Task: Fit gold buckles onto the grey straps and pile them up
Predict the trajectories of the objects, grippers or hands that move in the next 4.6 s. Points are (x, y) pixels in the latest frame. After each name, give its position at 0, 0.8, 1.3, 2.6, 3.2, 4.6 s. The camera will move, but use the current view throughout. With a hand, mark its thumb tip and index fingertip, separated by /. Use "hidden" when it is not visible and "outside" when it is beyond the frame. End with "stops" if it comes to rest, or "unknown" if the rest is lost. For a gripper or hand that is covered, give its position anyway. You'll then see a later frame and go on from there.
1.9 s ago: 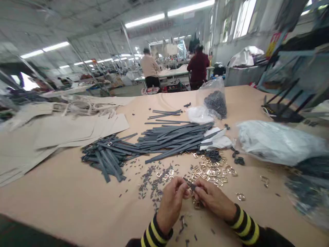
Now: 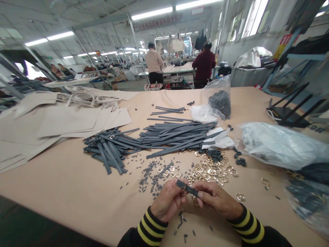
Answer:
grey strap: (193, 191) (188, 185) (187, 187) (191, 198) (189, 196) (218, 183)
gold buckle: (184, 188) (192, 191) (191, 189) (193, 192) (192, 196) (189, 182)
left hand: (185, 184)/(187, 185) (190, 187)/(191, 185) (192, 189)/(193, 193) (192, 191)/(192, 189) (192, 189)/(189, 192) (197, 181)/(192, 185)
right hand: (197, 194)/(189, 194) (195, 191)/(194, 192) (194, 191)/(195, 191) (193, 193)/(195, 194) (194, 201)/(197, 207) (235, 162)/(231, 161)

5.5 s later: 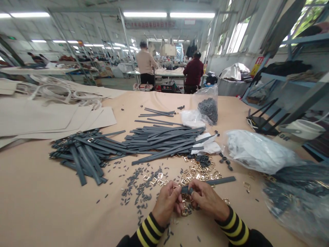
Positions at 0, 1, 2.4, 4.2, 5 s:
grey strap: (210, 183) (208, 181) (207, 194) (104, 147) hidden
gold buckle: (178, 189) (179, 190) (178, 192) (81, 142) hidden
left hand: (182, 186)/(180, 191) (183, 191)/(180, 196) (184, 190)/(182, 196) (85, 149)/(83, 156) (161, 170)/(163, 172)
right hand: (194, 194)/(190, 193) (189, 191)/(188, 198) (196, 196)/(198, 200) (202, 183)/(201, 183) (178, 155)/(174, 156)

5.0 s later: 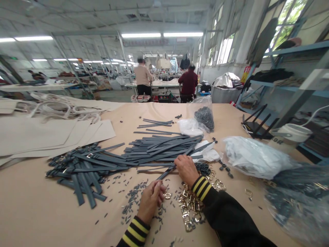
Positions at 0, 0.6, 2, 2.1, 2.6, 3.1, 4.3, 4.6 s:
grey strap: (170, 170) (194, 203) (197, 202) (198, 188) (232, 203) (214, 220) (191, 223) (199, 192)
left hand: (162, 182)/(164, 184) (178, 195)/(184, 198) (172, 193)/(174, 201) (176, 195)/(178, 193) (192, 212)/(191, 219) (187, 208)/(187, 218) (189, 219)/(194, 224) (169, 190)/(176, 181)
right hand: (179, 166)/(175, 167) (191, 206)/(188, 204) (199, 203)/(200, 210) (202, 193)/(200, 198) (236, 197)/(236, 195) (204, 218)/(201, 215) (192, 225)/(193, 229) (202, 197)/(203, 200)

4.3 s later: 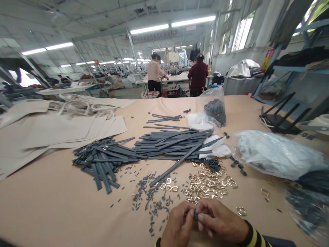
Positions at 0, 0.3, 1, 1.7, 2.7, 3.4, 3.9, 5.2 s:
grey strap: (196, 215) (206, 186) (205, 184) (198, 200) (194, 196) (194, 196) (200, 200) (199, 199)
gold buckle: hidden hidden hidden hidden hidden (183, 193) (192, 202) (190, 199)
left hand: (194, 211)/(200, 217) (175, 183)/(183, 174) (185, 165)/(186, 166) (199, 201)/(195, 196) (164, 189)/(165, 191) (183, 194)/(184, 194) (194, 202)/(193, 207) (192, 200)/(192, 201)
right hand: (198, 218)/(199, 222) (209, 192)/(210, 195) (208, 187)/(210, 199) (201, 201)/(206, 214) (199, 202)/(200, 212) (199, 202)/(200, 211) (195, 209)/(192, 207) (195, 203)/(194, 202)

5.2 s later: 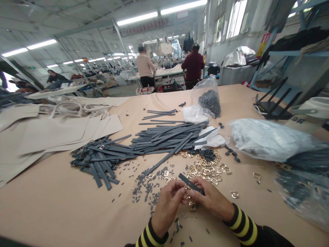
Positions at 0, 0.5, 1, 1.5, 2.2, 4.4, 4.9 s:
grey strap: (194, 187) (188, 192) (190, 198) (185, 192) (183, 191) hidden hidden
gold buckle: (186, 188) (176, 183) (181, 193) (192, 194) (187, 192) hidden hidden
left hand: (187, 189)/(188, 190) (177, 181)/(176, 181) (181, 189)/(180, 189) (190, 190)/(189, 193) (187, 191)/(189, 196) unknown
right hand: (191, 191)/(190, 190) (192, 195)/(187, 195) (196, 200)/(194, 204) (191, 194)/(190, 189) (190, 194)/(191, 195) unknown

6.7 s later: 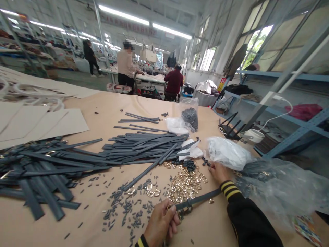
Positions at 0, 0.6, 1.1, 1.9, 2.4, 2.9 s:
grey strap: (199, 199) (196, 195) (196, 197) (196, 195) (191, 195) (193, 209)
small grey keeper loop: (209, 165) (186, 200) (183, 209) (176, 209) (190, 195) (186, 210)
right hand: (211, 167)/(210, 168) (186, 205)/(187, 203) (186, 208)/(184, 207) (176, 208)/(178, 212) (195, 193)/(190, 190) (188, 214)/(191, 215)

